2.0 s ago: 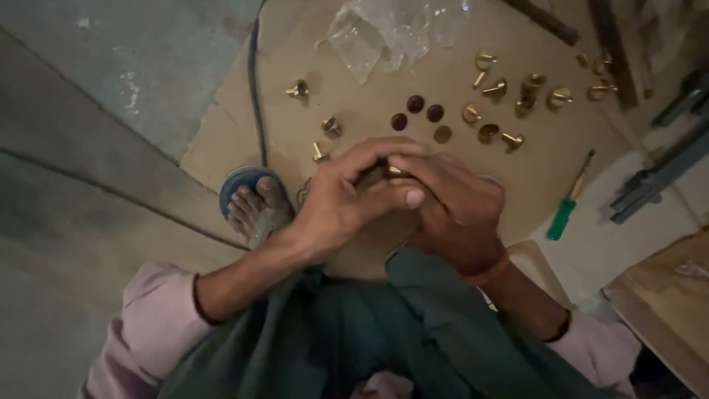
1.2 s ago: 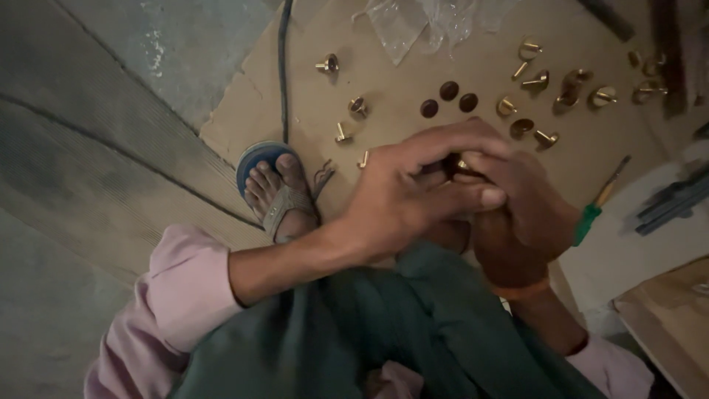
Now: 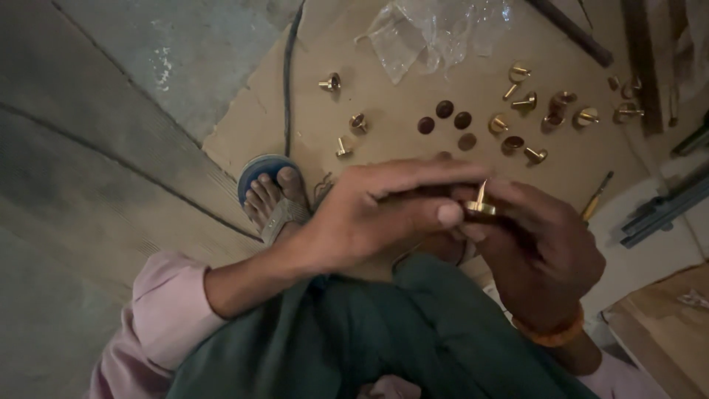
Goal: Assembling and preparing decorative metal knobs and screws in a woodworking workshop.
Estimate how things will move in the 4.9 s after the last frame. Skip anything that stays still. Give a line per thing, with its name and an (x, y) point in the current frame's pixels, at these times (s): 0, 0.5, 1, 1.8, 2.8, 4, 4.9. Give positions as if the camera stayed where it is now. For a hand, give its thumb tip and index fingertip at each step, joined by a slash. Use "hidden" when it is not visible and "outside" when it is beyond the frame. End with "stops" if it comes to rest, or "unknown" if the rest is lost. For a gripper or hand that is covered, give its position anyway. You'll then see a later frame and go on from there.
brass knob with stem: (480, 204) (476, 207) (474, 199) (475, 208) (413, 240) (421, 216) (433, 193)
dark brown round cap: (479, 217) (474, 219) (476, 202) (462, 209) (405, 240) (407, 212) hidden
left hand: (444, 218)/(469, 176) (442, 209)/(463, 197) (439, 195)/(455, 194) (449, 228)/(456, 188) (397, 258)/(402, 224) (403, 228)/(395, 207) (381, 196)/(385, 182)
right hand: (474, 216)/(501, 186) (478, 223)/(512, 197) (472, 218)/(501, 177) (470, 226)/(496, 191) (419, 256)/(417, 224) (432, 228)/(427, 204) (440, 195)/(440, 184)

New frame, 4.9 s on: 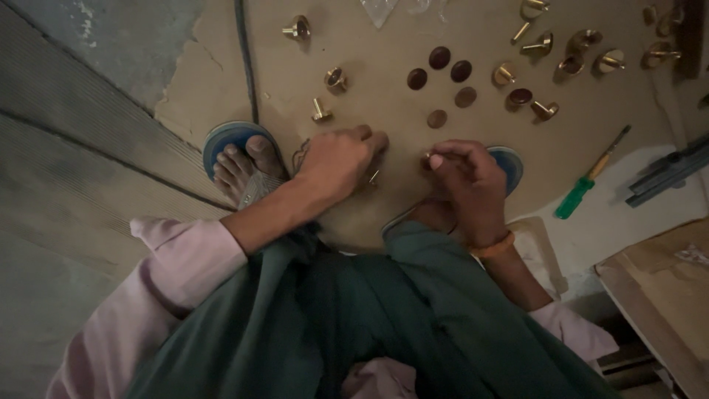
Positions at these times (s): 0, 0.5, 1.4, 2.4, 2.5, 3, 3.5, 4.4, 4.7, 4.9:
brass knob with stem: (429, 160) (421, 153) (414, 154) (426, 167) (427, 170) (431, 177) (440, 202) (446, 218) (449, 223) (449, 195)
dark brown round cap: (436, 119) (436, 119) (452, 150) (428, 174) (430, 176) (434, 185) (440, 212) (447, 229) (449, 235) (450, 204)
left hand: (372, 162)/(376, 146) (405, 165)/(411, 138) (389, 150)/(414, 137) (407, 184)/(427, 155) (409, 187)/(428, 157) (407, 192)/(428, 168) (415, 219)/(438, 191) (414, 233)/(436, 215) (416, 233)/(433, 221) (426, 215)/(439, 193)
right hand: (437, 161)/(437, 148) (431, 158)/(434, 147) (458, 156)/(473, 141) (427, 186)/(458, 171) (427, 189)/(457, 179) (451, 198)/(462, 168) (451, 218)/(466, 196) (455, 237)/(496, 225) (453, 233)/(493, 248) (455, 217)/(497, 217)

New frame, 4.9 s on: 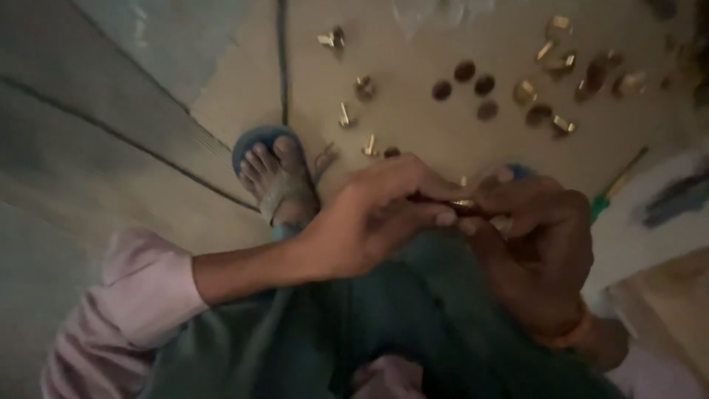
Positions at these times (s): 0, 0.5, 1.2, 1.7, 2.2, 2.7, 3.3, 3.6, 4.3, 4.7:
brass knob with stem: (462, 202) (454, 189) (466, 198) (474, 194) (472, 198) (435, 186) (435, 198) (435, 202) (435, 205) (434, 199)
dark brown round cap: (463, 211) (455, 187) (467, 205) (487, 200) (483, 205) (461, 207) (441, 209) (431, 209) hidden hidden
left hand: (439, 220)/(453, 199) (421, 187)/(458, 162) (433, 218)/(459, 187) (435, 214)/(466, 177) (435, 218)/(457, 186) (426, 197)/(439, 153) (419, 205)/(445, 168) (422, 214)/(446, 171) (421, 209)/(441, 173) (424, 200)/(444, 161)
right hand: (467, 224)/(510, 225) (478, 220)/(517, 171) (477, 223)/(503, 183) (501, 204)/(499, 175) (471, 212)/(504, 185) (448, 204)/(451, 175) (444, 214)/(436, 184) (446, 219)/(440, 187) (445, 219)/(439, 192) (444, 206)/(444, 184)

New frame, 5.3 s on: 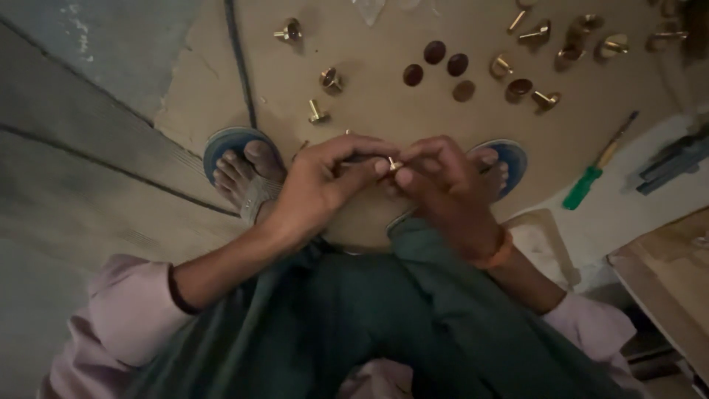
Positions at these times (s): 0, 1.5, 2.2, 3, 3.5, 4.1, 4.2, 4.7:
brass knob with stem: (393, 165) (383, 167) (396, 165) (402, 174) (409, 181) stops
dark brown round cap: (395, 173) (440, 132) stops
brown round cap: (463, 90) (460, 87) (418, 162) (416, 178) (423, 184) stops
left hand: (379, 167)/(391, 151) (366, 150)/(388, 139) (366, 152)/(399, 145) (377, 188)/(406, 155) (386, 200)/(407, 164) stops
right hand: (404, 178)/(406, 157) (460, 101)/(465, 74) (428, 173)/(434, 162) (411, 192)/(429, 165) (411, 191)/(434, 167) (406, 195)/(440, 167) (408, 197)/(441, 167) (409, 203)/(434, 170)

